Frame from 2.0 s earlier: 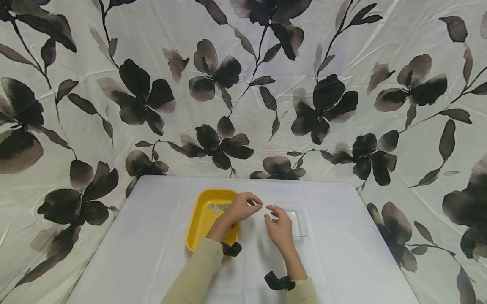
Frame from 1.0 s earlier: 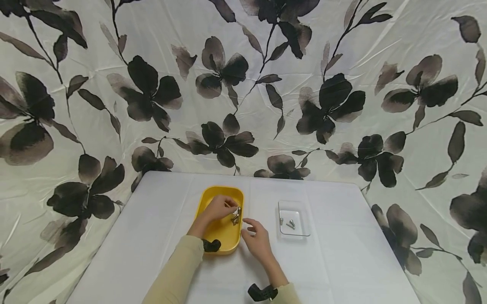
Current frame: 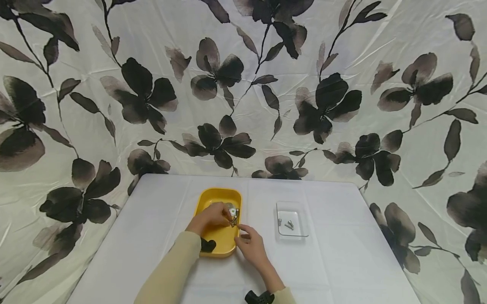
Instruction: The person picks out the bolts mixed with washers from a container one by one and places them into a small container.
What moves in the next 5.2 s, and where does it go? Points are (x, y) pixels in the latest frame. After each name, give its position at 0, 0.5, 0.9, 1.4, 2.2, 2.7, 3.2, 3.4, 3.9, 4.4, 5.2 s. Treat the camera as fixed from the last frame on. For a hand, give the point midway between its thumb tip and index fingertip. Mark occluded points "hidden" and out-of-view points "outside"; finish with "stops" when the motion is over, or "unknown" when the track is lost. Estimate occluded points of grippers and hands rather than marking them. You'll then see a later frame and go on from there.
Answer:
small silver bolt: (233, 224) (231, 223) (232, 222) (230, 219) (236, 214) (244, 210) (257, 212) (259, 213) (266, 216) (273, 219) (283, 219)
left hand: (223, 221) (223, 221) (222, 222) (222, 218) (227, 213) (235, 210) (248, 212) (250, 213) (256, 214) (264, 217) (274, 217)
right hand: (230, 230) (229, 230) (230, 231) (230, 230) (229, 229) (240, 223) (259, 218) (265, 219) (281, 217) (297, 216) (300, 221)

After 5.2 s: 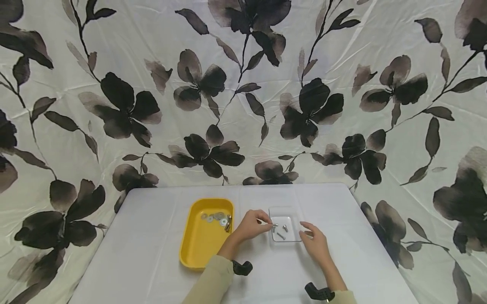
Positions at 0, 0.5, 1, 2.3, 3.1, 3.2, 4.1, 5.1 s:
small silver bolt: (275, 225) (282, 223) (286, 225) stops
left hand: (266, 223) (272, 222) (276, 222) (277, 221) (246, 208) (243, 208) (219, 204) (219, 217)
right hand: (293, 225) (290, 228) (289, 229) (290, 230) (291, 227) (290, 225) (251, 219) (224, 234)

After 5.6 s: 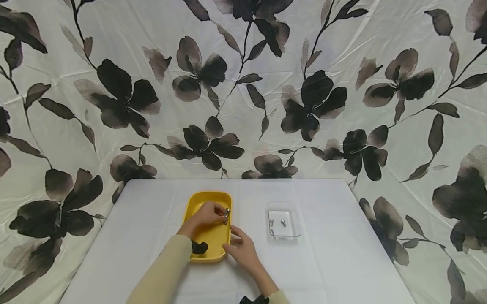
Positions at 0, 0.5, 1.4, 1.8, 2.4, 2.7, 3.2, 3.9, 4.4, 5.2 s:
small silver bolt: (227, 216) (223, 219) (222, 220) (224, 221) (228, 215) (232, 212) (242, 207) (256, 209) (270, 213) (282, 219)
left hand: (220, 216) (216, 218) (215, 219) (215, 219) (219, 214) (224, 211) (234, 207) (247, 208) (260, 212) (273, 218)
right hand: (220, 233) (220, 232) (219, 231) (220, 232) (218, 232) (219, 231) (230, 225) (255, 220) (269, 220) (287, 221)

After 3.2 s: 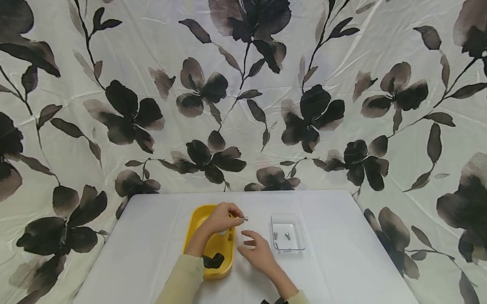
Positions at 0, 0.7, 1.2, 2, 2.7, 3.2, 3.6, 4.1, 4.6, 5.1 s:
small silver bolt: (245, 219) (258, 220) (273, 224) (286, 230) (290, 230) (294, 230) (294, 238) stops
left hand: (237, 218) (250, 219) (263, 223) (276, 230) (281, 229) (284, 229) (285, 231) (282, 234) (271, 233) (248, 224)
right hand: (233, 237) (258, 232) (272, 231) (291, 233) (290, 235) (291, 235) (291, 235) (291, 235) (291, 230) (273, 223)

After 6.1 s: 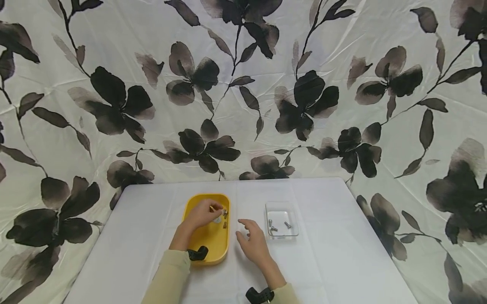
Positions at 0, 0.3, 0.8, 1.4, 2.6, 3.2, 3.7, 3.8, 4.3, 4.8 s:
small silver bolt: (225, 212) (225, 212) (225, 212) (225, 212) (225, 212) (223, 204) (220, 206) (220, 208) (229, 200) (246, 198)
left hand: (217, 210) (216, 211) (218, 212) (217, 211) (218, 212) (216, 206) (215, 206) (214, 207) (222, 199) (238, 196)
right hand: (231, 224) (224, 229) (219, 233) (219, 233) (218, 232) (219, 232) (218, 232) (219, 232) (218, 232) (233, 224)

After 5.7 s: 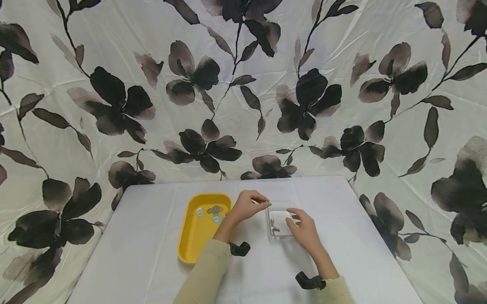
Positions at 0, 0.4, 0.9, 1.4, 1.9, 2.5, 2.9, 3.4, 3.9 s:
small silver bolt: (270, 203) (277, 208) (281, 210) (287, 211) (286, 232) (286, 232) (286, 232) (286, 232) hidden
left hand: (262, 201) (269, 206) (273, 208) (278, 209) (273, 212) (265, 214) (253, 213) (232, 212) (217, 211)
right hand: (279, 213) (287, 215) (285, 220) (286, 221) (285, 221) (285, 221) (286, 220) (284, 213) (260, 212)

